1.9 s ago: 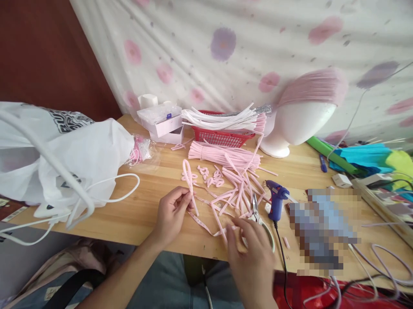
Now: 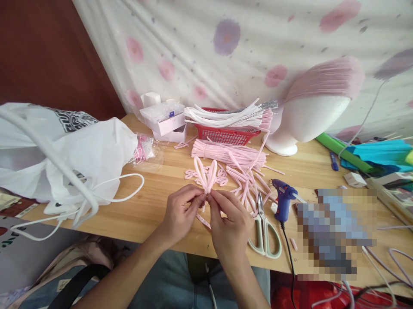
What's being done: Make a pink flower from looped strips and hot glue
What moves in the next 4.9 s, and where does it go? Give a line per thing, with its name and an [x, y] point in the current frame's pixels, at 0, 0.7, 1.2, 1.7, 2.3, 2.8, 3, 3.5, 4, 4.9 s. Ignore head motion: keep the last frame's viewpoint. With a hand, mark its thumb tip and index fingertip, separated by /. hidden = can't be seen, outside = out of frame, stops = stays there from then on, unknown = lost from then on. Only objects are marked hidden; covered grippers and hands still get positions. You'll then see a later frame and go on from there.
right hand: [214, 197]/[207, 192] [214, 198]/[208, 194] [212, 198]/[207, 194] [215, 196]/[209, 194] [214, 197]/[208, 194] [215, 197]/[209, 196] [214, 197]/[208, 195] [222, 198]/[219, 192] [226, 167]/[221, 176] [211, 187]/[209, 187]

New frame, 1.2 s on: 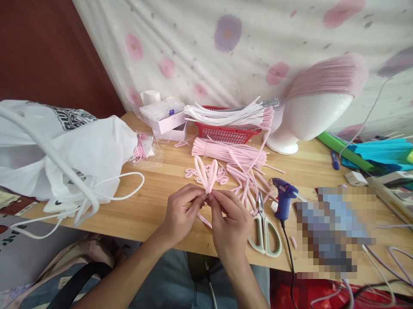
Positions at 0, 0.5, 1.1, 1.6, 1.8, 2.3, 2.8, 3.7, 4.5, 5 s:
left hand: [204, 195]/[209, 202] [205, 195]/[210, 199] [206, 195]/[210, 199] [207, 197]/[210, 202] [207, 196]/[210, 202] [208, 197]/[210, 204] [205, 198]/[208, 204] [207, 194]/[209, 201] [211, 195]/[216, 197] [206, 192]/[209, 197]
right hand: [213, 197]/[207, 193] [215, 195]/[210, 193] [214, 196]/[208, 193] [215, 196]/[209, 195] [214, 196]/[208, 194] [222, 197]/[219, 191] [226, 166]/[221, 174] [211, 185]/[209, 186] [211, 193]/[210, 190] [208, 196]/[210, 189]

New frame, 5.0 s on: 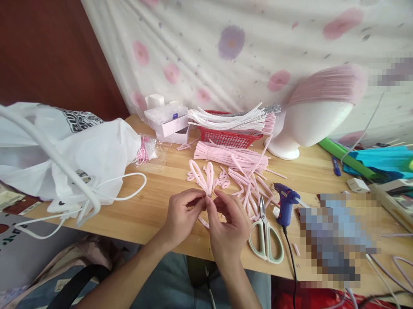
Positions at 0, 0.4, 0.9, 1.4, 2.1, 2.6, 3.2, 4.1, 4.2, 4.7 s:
pink pipe cleaner loop: [198, 176] [194, 170] [192, 170] [204, 164] [205, 172] [205, 168] [211, 170] [203, 171] stops
pink pipe cleaner loop: [210, 178] [212, 174] [207, 173] [214, 168] [217, 178] [217, 174] [221, 175] [220, 172] [220, 171] [215, 169]
left hand: [208, 196]/[212, 201] [201, 191]/[202, 193] [204, 190]/[204, 195] [211, 180]/[209, 182] [212, 195]/[212, 197] [211, 190]/[212, 195] [221, 192]/[218, 195] [216, 190]/[217, 195] [217, 190]/[217, 193] [216, 186]/[216, 192]
right hand: [210, 200]/[212, 193] [248, 234]/[248, 246] [289, 236]/[289, 244] [238, 229]/[236, 230] [216, 194]/[214, 196] [210, 196]/[203, 198] [225, 181]/[219, 191] [216, 174]/[217, 185] [216, 175]/[217, 184] [214, 176]/[212, 180]

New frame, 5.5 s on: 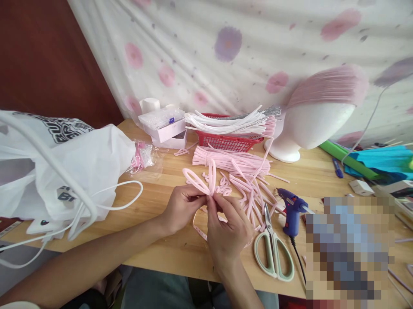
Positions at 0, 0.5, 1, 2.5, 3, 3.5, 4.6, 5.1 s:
blue hot glue gun: [293, 207] [293, 207] [293, 207] [324, 208] [255, 220] [250, 219] stops
pink pipe cleaner loop: [196, 181] [196, 181] [196, 179] [196, 169] [196, 169] [197, 170] stops
left hand: [216, 197]/[219, 198] [216, 197]/[220, 199] [215, 195]/[219, 198] [208, 194]/[205, 199] [209, 193]/[207, 196] [210, 194]/[205, 202] stops
right hand: [214, 197]/[210, 196] [215, 198]/[210, 198] [211, 197]/[213, 191] [306, 210]/[307, 213] [247, 230]/[234, 227] [241, 228]/[230, 231] [241, 229]/[235, 239] [242, 228]/[233, 233]

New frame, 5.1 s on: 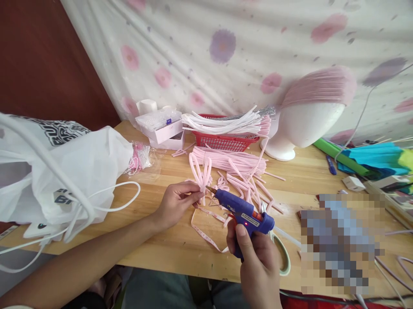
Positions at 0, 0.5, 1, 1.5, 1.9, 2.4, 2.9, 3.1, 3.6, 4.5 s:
blue hot glue gun: [245, 215] [248, 215] [243, 213] [266, 224] [284, 208] [295, 199] [302, 201] stops
left hand: [208, 193]/[202, 202] [206, 193]/[204, 201] [207, 193]/[204, 202] [207, 192]/[203, 199] [206, 192]/[203, 197] [202, 191]/[202, 196] stops
right hand: [238, 225]/[230, 230] [241, 223]/[232, 221] [237, 223]/[226, 223] [258, 233]/[249, 228] unknown

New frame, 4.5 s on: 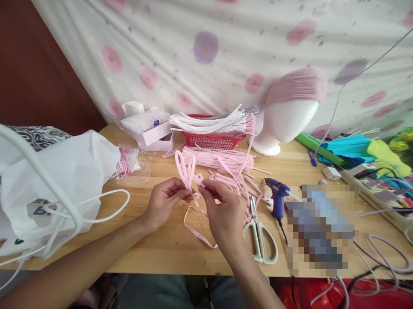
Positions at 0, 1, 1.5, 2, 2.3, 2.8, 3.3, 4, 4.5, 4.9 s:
pink pipe cleaner loop: [181, 169] [188, 173] [189, 173] [188, 173] [185, 173] stops
right hand: [203, 188]/[201, 186] [200, 196]/[194, 196] [201, 196]/[193, 196] [200, 197]/[195, 196] [200, 197]/[196, 196] [200, 199]/[195, 197] [198, 202]/[195, 201] [201, 164]/[206, 175] [201, 165]/[202, 172] [198, 173]/[199, 176]

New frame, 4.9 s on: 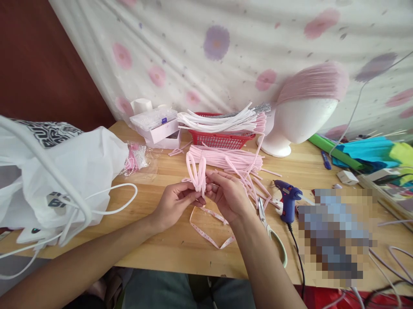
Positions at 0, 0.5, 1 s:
right hand: [206, 172]/[207, 176] [204, 194]/[203, 191] [208, 191]/[205, 194]

